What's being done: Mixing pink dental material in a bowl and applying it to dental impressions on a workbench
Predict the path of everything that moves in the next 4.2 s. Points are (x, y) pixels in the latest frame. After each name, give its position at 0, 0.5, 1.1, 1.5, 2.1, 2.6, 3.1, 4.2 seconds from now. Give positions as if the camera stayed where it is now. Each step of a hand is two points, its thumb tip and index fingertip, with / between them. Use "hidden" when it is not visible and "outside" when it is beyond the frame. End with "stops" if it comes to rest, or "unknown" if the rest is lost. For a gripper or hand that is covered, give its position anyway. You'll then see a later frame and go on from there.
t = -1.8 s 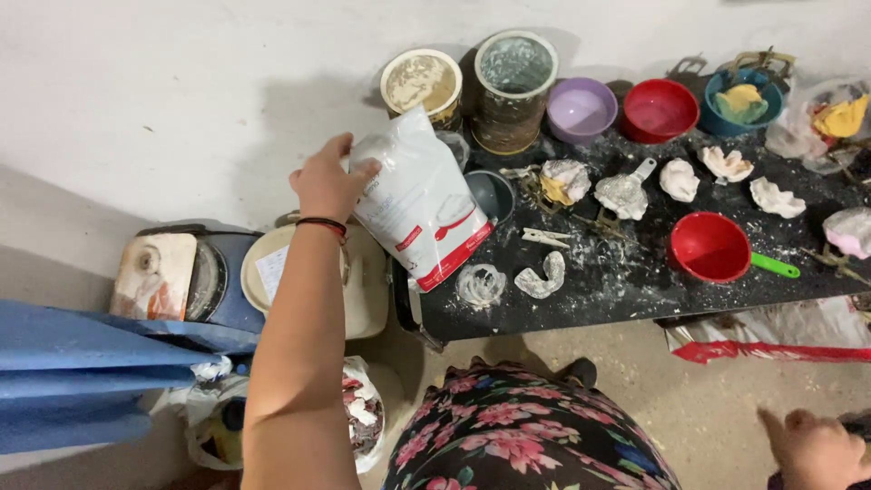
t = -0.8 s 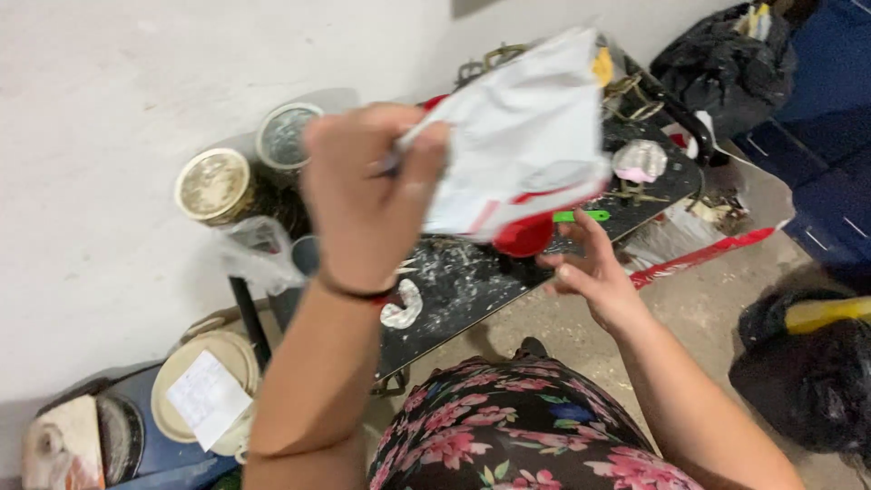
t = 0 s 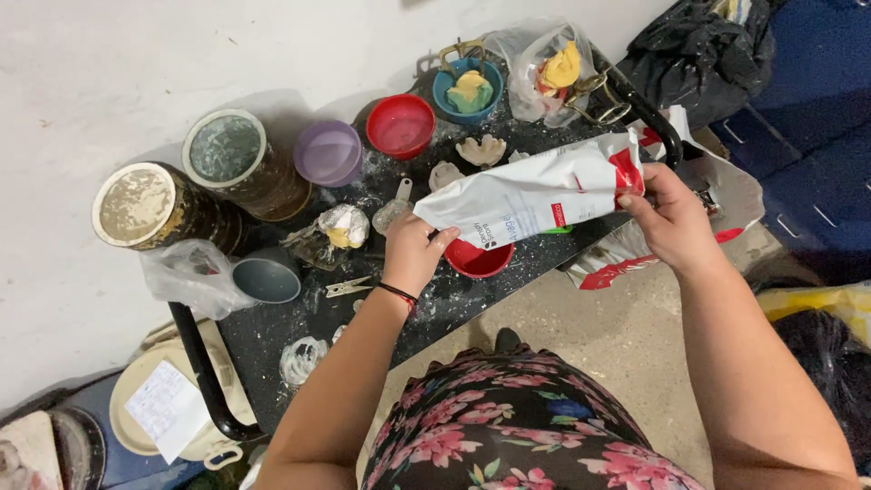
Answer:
white and red powder bag: (533, 193) (521, 189) (518, 187) (514, 188) (511, 184) stops
left hand: (461, 227)/(448, 227) (450, 234)/(447, 219) (446, 235)/(442, 224) (444, 235)/(440, 221) (440, 235)/(439, 222) (444, 237)/(440, 221) stops
right hand: (620, 200)/(625, 181) (614, 181)/(609, 160) (612, 172)/(603, 149) (611, 167)/(602, 145) (607, 168)/(599, 143) (602, 166)/(598, 141) (608, 159)/(600, 139) (612, 161)/(607, 138)

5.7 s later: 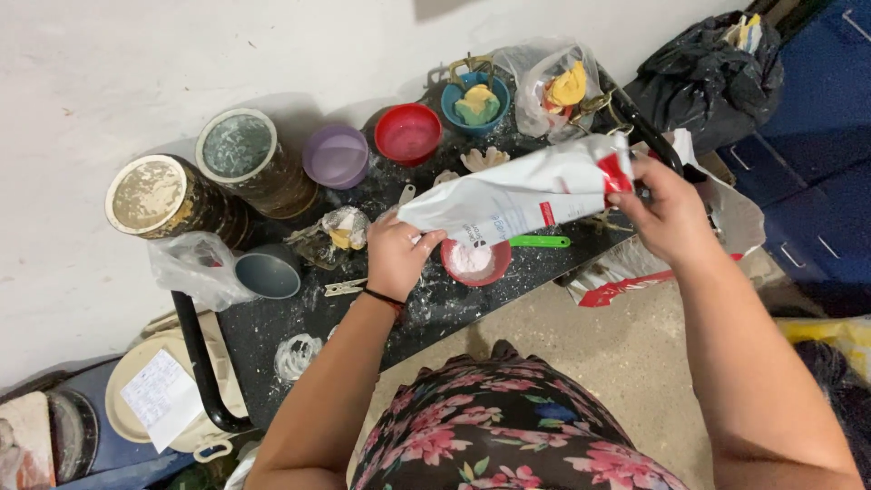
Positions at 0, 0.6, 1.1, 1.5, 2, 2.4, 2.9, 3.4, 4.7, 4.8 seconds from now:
white and red powder bag: (520, 191) (521, 198) (555, 207) (593, 243) (261, 292) (177, 331) (196, 296) (181, 286) stops
red mixing bowl: (476, 256) (476, 256) (476, 256) (476, 256) (483, 247) (475, 249) (444, 291) (377, 300) (408, 256) (410, 257)
red water bowl: (408, 133) (408, 133) (408, 133) (408, 133) (408, 133) (408, 133) (408, 133) (408, 133) (428, 184) (434, 195)
left hand: (455, 230)/(429, 241) (451, 231)/(431, 235) (463, 218)/(447, 218) (532, 204)/(528, 194) (71, 316)/(109, 325) (64, 332)/(70, 361) (131, 304)/(97, 291) (330, 313)/(369, 286) (372, 274)/(380, 257) (377, 273)/(388, 255)
right hand: (609, 195)/(618, 180) (609, 203)/(620, 184) (615, 250)/(626, 243) (548, 315)/(555, 290) (504, 294)/(506, 262) (493, 284)/(498, 278) (471, 329)/(474, 321) (422, 319)/(416, 307) (461, 227)/(463, 201) (469, 238)/(471, 214)

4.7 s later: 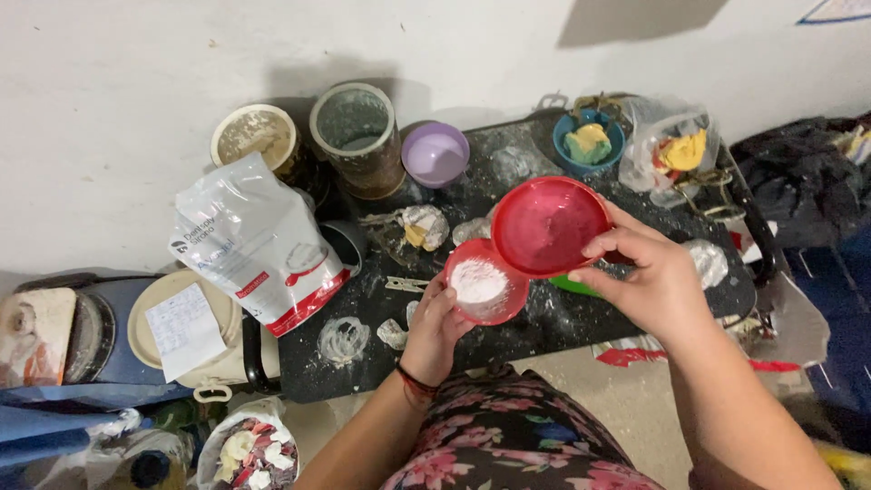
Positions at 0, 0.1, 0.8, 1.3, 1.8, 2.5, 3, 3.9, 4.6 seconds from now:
red mixing bowl: (486, 282) (492, 286) (508, 320) (502, 318) (490, 312) (449, 321) (487, 305) (493, 324) (481, 325)
red water bowl: (551, 226) (557, 240) (573, 276) (566, 271) (562, 205) (510, 152) stops
green spatula: (578, 286) (578, 286) (578, 286) (578, 286) (578, 286) (578, 286) (606, 287) (494, 337) (481, 338)
left hand: (449, 290)/(451, 271) (459, 293)/(464, 273) (474, 313)/(487, 291) (468, 312)/(482, 292) (456, 310)/(467, 291) (404, 322)/(437, 295) (450, 306)/(468, 278) (471, 296)/(501, 289) (462, 292)/(493, 289)
right hand: (566, 277)/(579, 252) (573, 291)/(586, 269) (590, 328)/(607, 306) (584, 322)/(599, 303) (577, 250)/(596, 234) (536, 195)/(543, 177) (618, 307)/(626, 298) (530, 324)/(533, 341) (513, 325)/(518, 332)

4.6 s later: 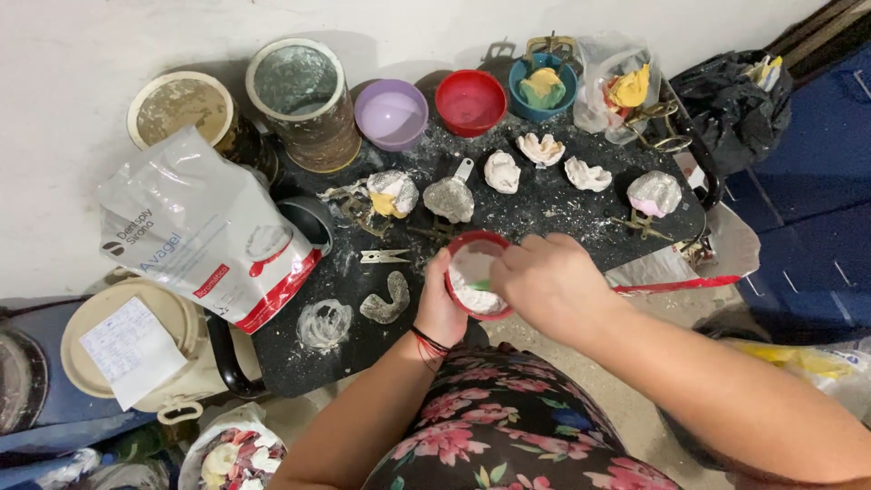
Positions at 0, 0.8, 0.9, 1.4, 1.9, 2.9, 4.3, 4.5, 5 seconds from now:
red mixing bowl: (480, 275) (483, 277) (490, 279) (484, 273) (456, 254) (461, 261) (465, 267) (465, 265) (433, 276)
red water bowl: (471, 102) (471, 102) (471, 102) (471, 102) (471, 102) (518, 182) (521, 205) (523, 188) (476, 101)
green spatula: (486, 286) (490, 288) (503, 261) (517, 250) (520, 245) (527, 256) (524, 269) (521, 270) (490, 275)
left hand: (449, 250)/(478, 243) (451, 248)/(481, 245) (455, 246)/(485, 245) (450, 240)/(473, 239) (413, 241)/(439, 224) (420, 251)/(438, 227) (423, 255)/(448, 234) (423, 257)/(447, 235) (387, 272)/(404, 246)
right hand: (509, 271)/(515, 277) (508, 268)/(512, 275) (515, 250)/(521, 258) (514, 259)/(536, 254) (508, 145)/(510, 128) (539, 229)/(548, 204) (547, 249)/(560, 231) (549, 231)/(560, 215) (478, 134)/(487, 126)

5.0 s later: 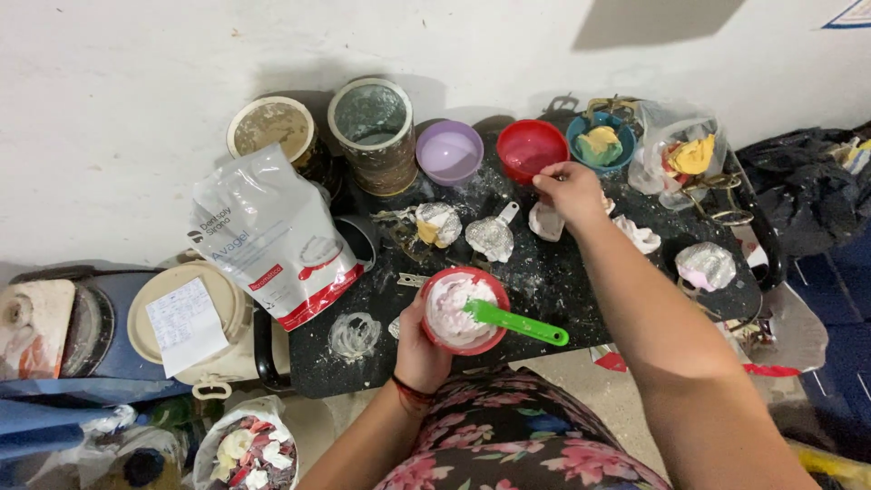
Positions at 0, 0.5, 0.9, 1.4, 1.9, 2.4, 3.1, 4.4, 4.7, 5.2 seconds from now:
red mixing bowl: (464, 310) (461, 305) (477, 316) (471, 343) (476, 337) (521, 324) (559, 337) (462, 308) (470, 301) (518, 301)
red water bowl: (532, 150) (524, 152) (524, 152) (524, 152) (524, 152) (524, 152) (524, 152) (525, 150) (545, 151) (593, 250)
green spatula: (516, 323) (508, 309) (496, 335) (478, 374) (479, 370) (531, 350) (563, 309) (512, 321) (520, 313) (570, 322)
left hand: (421, 299)/(441, 276) (415, 296)/(435, 274) (442, 301)/(467, 279) (442, 321)/(468, 305) (446, 311)/(470, 296) (487, 301)/(504, 280) (522, 319)/(538, 295) (417, 299)/(441, 280) (429, 292)/(451, 270) (487, 282)/(500, 261)
right hand: (530, 181)/(540, 174) (507, 285)/(520, 266) (520, 335)/(534, 343) (497, 373)/(511, 386) (504, 367)/(516, 380) (552, 350)/(566, 359) (579, 311)/(592, 314) (516, 182)/(526, 170) (542, 196)/(558, 182) (606, 300)/(623, 280)

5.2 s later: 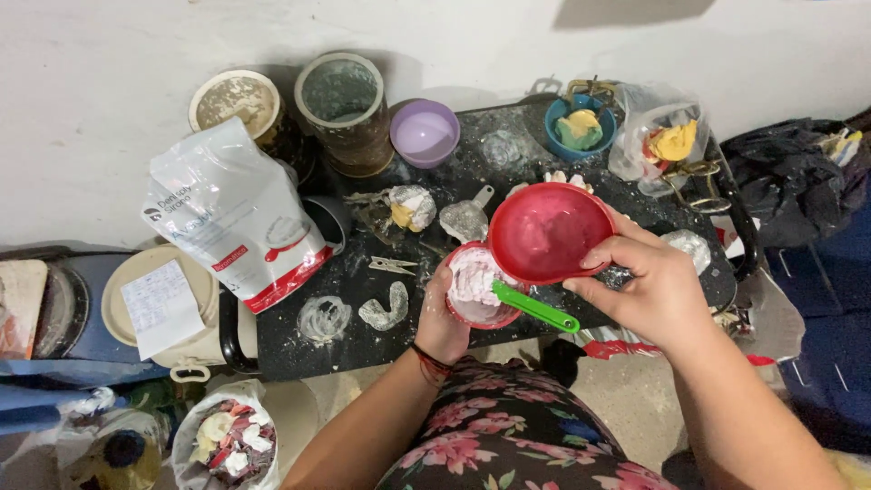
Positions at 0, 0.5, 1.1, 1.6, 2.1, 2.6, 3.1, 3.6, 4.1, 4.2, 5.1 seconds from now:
red mixing bowl: (483, 286) (499, 294) (503, 294) (504, 299) (501, 295) (461, 295) (447, 283) (492, 281) (498, 279) (509, 285) (524, 293)
red water bowl: (550, 233) (561, 252) (561, 252) (558, 254) (557, 247) (507, 140) (495, 131) stops
green spatula: (535, 308) (553, 319) (554, 320) (555, 324) (551, 321) (510, 315) (496, 298) (514, 290) (520, 300) (522, 287) (523, 278)
left hand: (451, 266)/(468, 245) (469, 273)/(483, 252) (470, 274)/(488, 256) (472, 276)/(492, 260) (467, 275)/(488, 259) (424, 280)/(445, 260) (405, 272)/(424, 253) (455, 263)/(476, 245) (471, 260)/(489, 238) (482, 260)/(505, 235) (503, 258)/(526, 247)
right hand: (564, 285)/(580, 264) (581, 296)/(596, 285) (579, 297)/(598, 288) (577, 297)/(598, 292) (577, 288)/(595, 282) (507, 173)/(516, 165) (497, 231)/(507, 211) (524, 294)/(534, 290) (533, 304)/(548, 303) (533, 292)/(547, 293) (548, 271)/(542, 266)

